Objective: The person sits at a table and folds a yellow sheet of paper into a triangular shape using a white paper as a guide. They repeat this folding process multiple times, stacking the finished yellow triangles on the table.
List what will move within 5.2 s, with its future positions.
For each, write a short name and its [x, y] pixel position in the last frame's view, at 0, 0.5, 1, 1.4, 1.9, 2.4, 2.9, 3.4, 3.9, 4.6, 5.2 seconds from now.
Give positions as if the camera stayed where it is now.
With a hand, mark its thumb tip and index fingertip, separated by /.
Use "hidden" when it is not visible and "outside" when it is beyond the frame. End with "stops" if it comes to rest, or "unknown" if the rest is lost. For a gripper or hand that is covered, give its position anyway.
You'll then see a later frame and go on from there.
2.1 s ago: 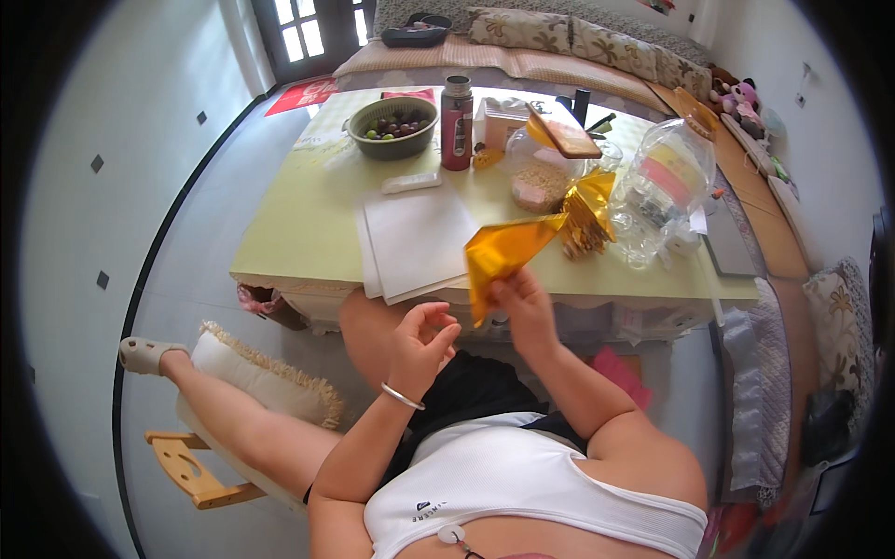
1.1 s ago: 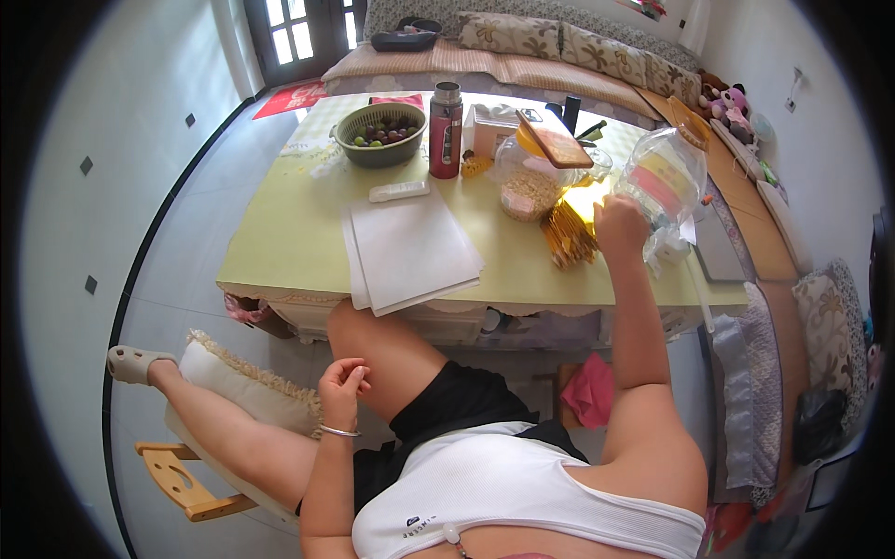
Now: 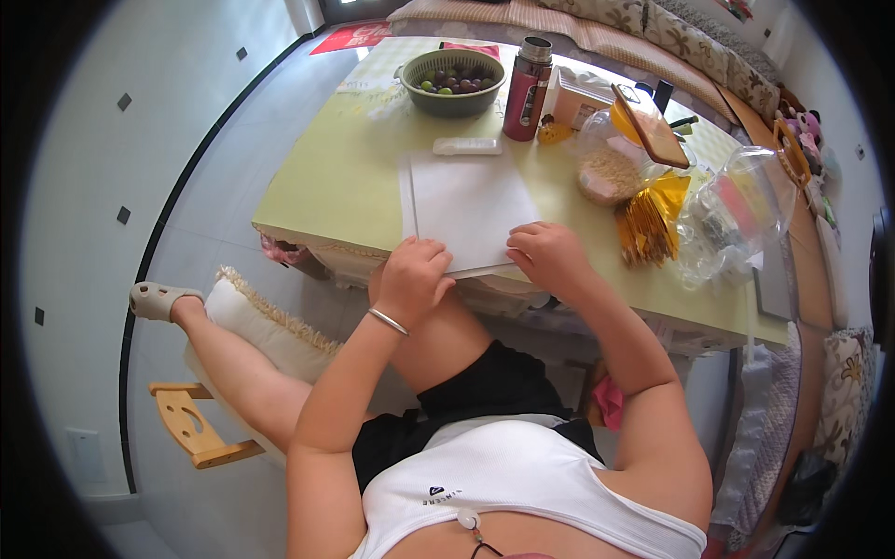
gold foil sheet with white back: [471, 212] [470, 207] [476, 211] [469, 197] stops
left hand: [448, 276]/[448, 256] [444, 258]/[440, 256] [434, 217]/[425, 219] [426, 212]/[402, 187] [428, 210]/[423, 198] [428, 208]/[422, 202] [427, 206]/[423, 201] [466, 237]/[468, 206] [474, 262]/[460, 207] [422, 198]/[413, 177] [426, 203]/[417, 182]
right hand: [511, 254]/[515, 248] [504, 265]/[502, 248] [522, 220]/[518, 209] [517, 195]/[524, 200] [517, 195]/[530, 202] [519, 192]/[532, 202] [516, 193]/[531, 202] [516, 196]/[529, 201] [488, 247]/[494, 202] [511, 189]/[520, 166] [514, 190]/[526, 169]

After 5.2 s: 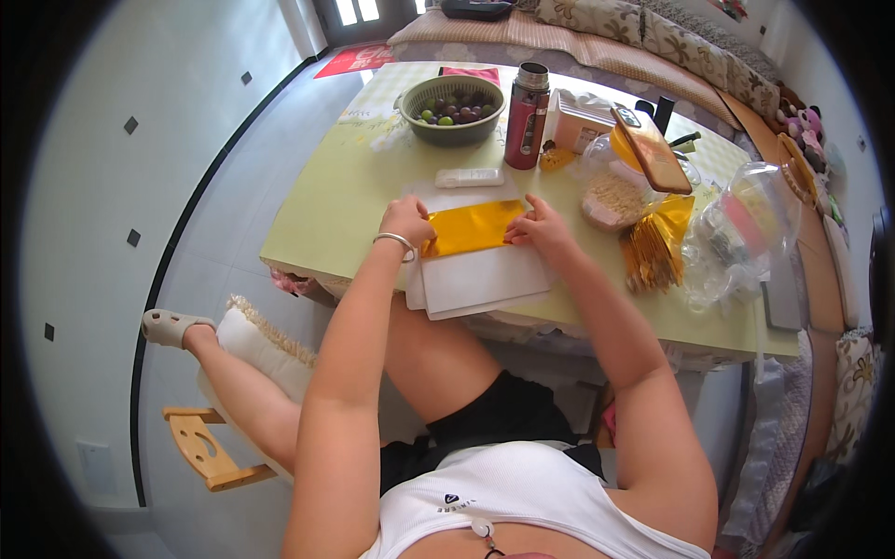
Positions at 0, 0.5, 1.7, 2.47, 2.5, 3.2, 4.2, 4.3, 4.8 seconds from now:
gold foil sheet with white back: [473, 228] [473, 226] [472, 241] [475, 244] [472, 244] [464, 247] [467, 268] [450, 276] [449, 251]
left hand: [430, 234]/[420, 212] [426, 231]/[425, 225] [426, 250]/[415, 254] [451, 256]/[474, 244] [451, 256]/[474, 243] [509, 294]/[481, 237] [466, 268]/[435, 242] [463, 265]/[432, 237] [463, 261]/[474, 236]
right hand: [517, 219]/[530, 195] [515, 218]/[526, 195] [521, 230]/[526, 239] [499, 250]/[503, 223] [492, 255]/[495, 224] [489, 287]/[495, 238] [526, 280]/[530, 242] [520, 314]/[519, 271] [525, 316]/[510, 282]

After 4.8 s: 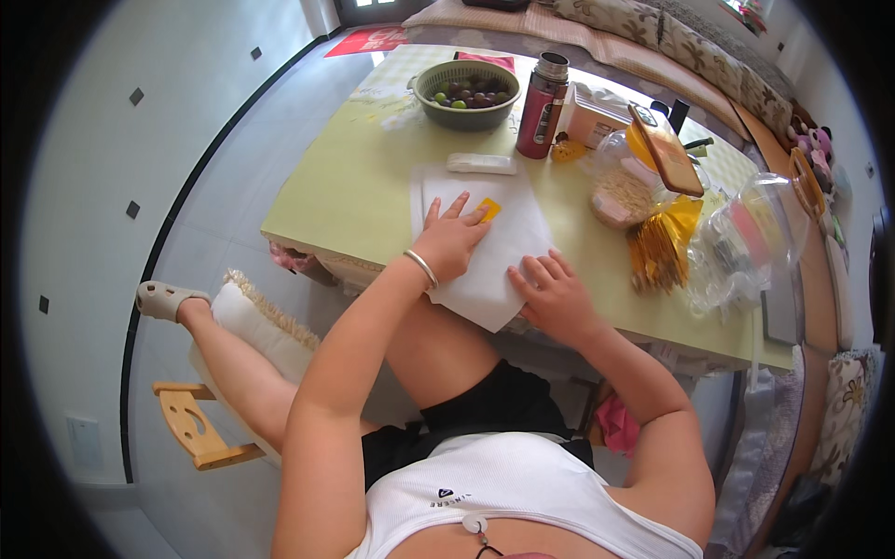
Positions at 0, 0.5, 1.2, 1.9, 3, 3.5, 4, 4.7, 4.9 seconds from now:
gold foil sheet with white back: [457, 235] [459, 236] [474, 248] [474, 249] [486, 270] [483, 273] [481, 262] [478, 254] [474, 254]
left hand: [470, 246]/[483, 222] [471, 309]/[475, 284] [452, 275]/[449, 271] [441, 265]/[441, 248] [447, 295]/[442, 292] [440, 290]/[436, 287] [449, 270]/[445, 264] [436, 255]/[425, 260] [429, 257]/[418, 264]
right hand: [528, 306]/[516, 270] [509, 297]/[507, 280] [518, 273]/[519, 268] [504, 238]/[511, 234] [521, 240]/[529, 239] [532, 243]/[542, 229] [505, 296]/[505, 240] [515, 239]/[527, 238] [505, 236]/[523, 231]

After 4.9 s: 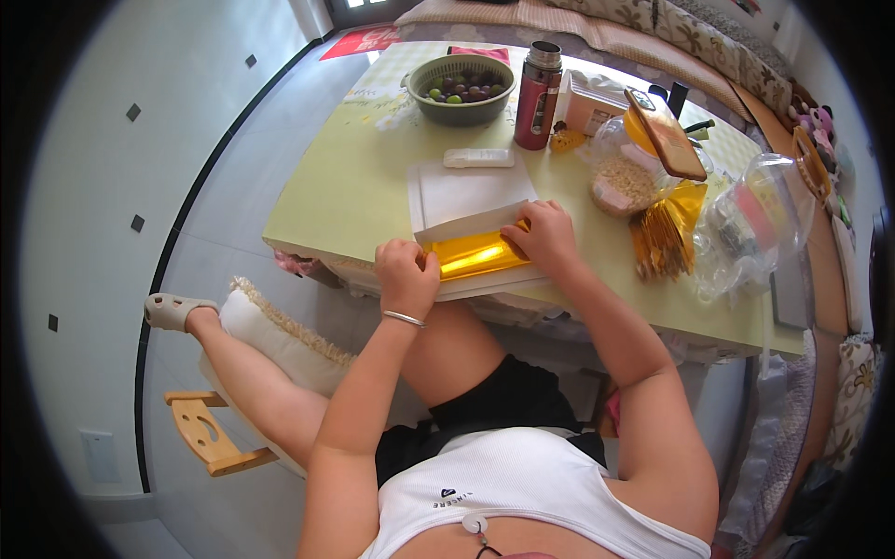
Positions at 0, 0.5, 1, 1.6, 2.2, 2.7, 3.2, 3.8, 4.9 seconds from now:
gold foil sheet with white back: [475, 250] [474, 245] [475, 245] [473, 243] [476, 246] [483, 240] [477, 234] [469, 231] [471, 238]
left hand: [430, 255]/[420, 263] [493, 291]/[466, 246] [493, 290]/[464, 243] [492, 311]/[486, 253] [465, 314]/[429, 247] [462, 279]/[429, 222] [506, 271]/[499, 263] [497, 245]/[487, 255] [434, 272]/[442, 257]
right hand: [506, 230]/[524, 224] [504, 229]/[521, 225] [504, 225]/[521, 224] [479, 259]/[484, 218] [504, 293]/[522, 234] [532, 267]/[527, 248] [533, 255]/[534, 248] [516, 266]/[508, 235] [506, 308]/[484, 265]

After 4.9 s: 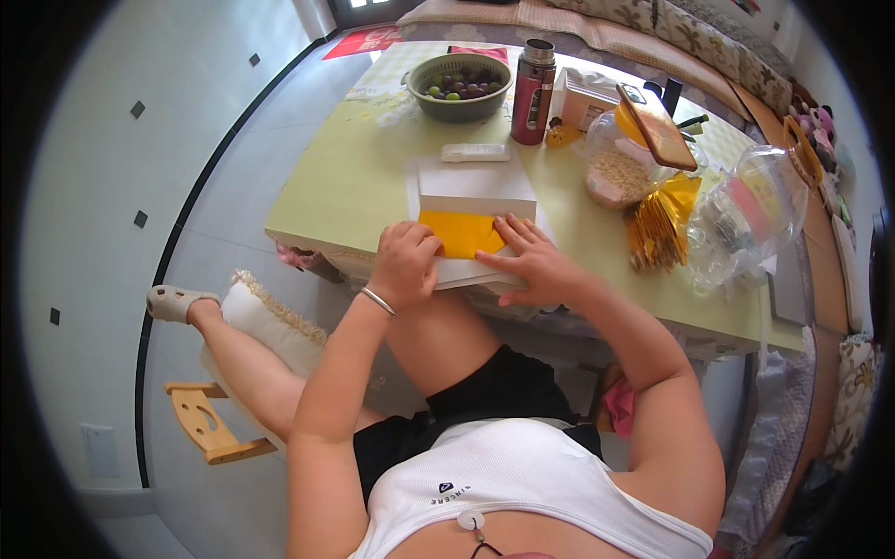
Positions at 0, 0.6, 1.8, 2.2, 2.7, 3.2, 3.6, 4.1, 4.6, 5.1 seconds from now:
gold foil sheet with white back: [467, 229] [469, 245] [471, 236] [472, 235] [471, 237] [476, 245] [479, 245] [483, 247] [476, 246] [474, 276]
left hand: [431, 262]/[438, 248] [434, 283]/[451, 266] [436, 240]/[429, 242] [436, 239]/[430, 244] [436, 257]/[440, 247] [459, 250]/[453, 237] [456, 245]/[451, 215] [468, 274]/[469, 235] [476, 316]/[489, 265] [435, 286]/[433, 273]
right hand: [501, 298]/[480, 255] [483, 279]/[484, 264] [473, 255]/[469, 237] [473, 257]/[466, 235] [476, 259]/[467, 234] [506, 236]/[492, 202] [506, 221]/[477, 195] [502, 247]/[493, 213] [496, 267]/[494, 212] [519, 272]/[516, 246]

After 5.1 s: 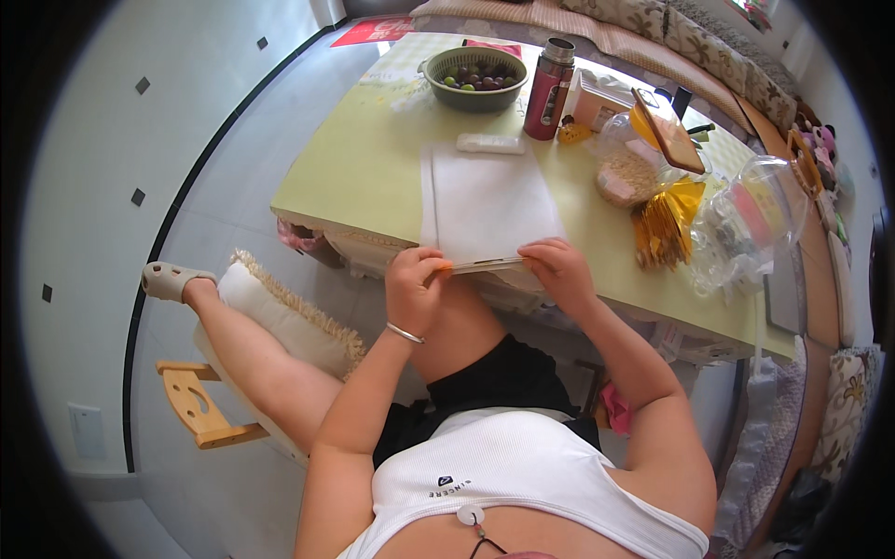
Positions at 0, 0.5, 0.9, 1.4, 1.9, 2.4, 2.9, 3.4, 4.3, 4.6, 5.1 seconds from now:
gold foil sheet with white back: [484, 263] [449, 254] [419, 288] [414, 308] [416, 308] [414, 309] [434, 308] [462, 290] [692, 217] [682, 202] [671, 202]
left hand: [443, 271]/[443, 258] [395, 284]/[393, 276] [372, 311]/[369, 302] [373, 334]/[373, 327] [366, 333]/[374, 327] [368, 335]/[373, 328] [399, 341]/[400, 336] [427, 332]/[427, 331] [496, 332]/[498, 312] [494, 336]/[498, 316] [466, 286]/[466, 274]
right hand: [528, 261]/[527, 236] [502, 258]/[503, 254] [478, 281]/[472, 272] [463, 303]/[462, 301] [464, 301]/[461, 297] [463, 306]/[456, 303] [489, 289]/[486, 288] [523, 264]/[519, 262] [701, 245]/[711, 228] [693, 209]/[691, 199] [680, 216]/[683, 219]

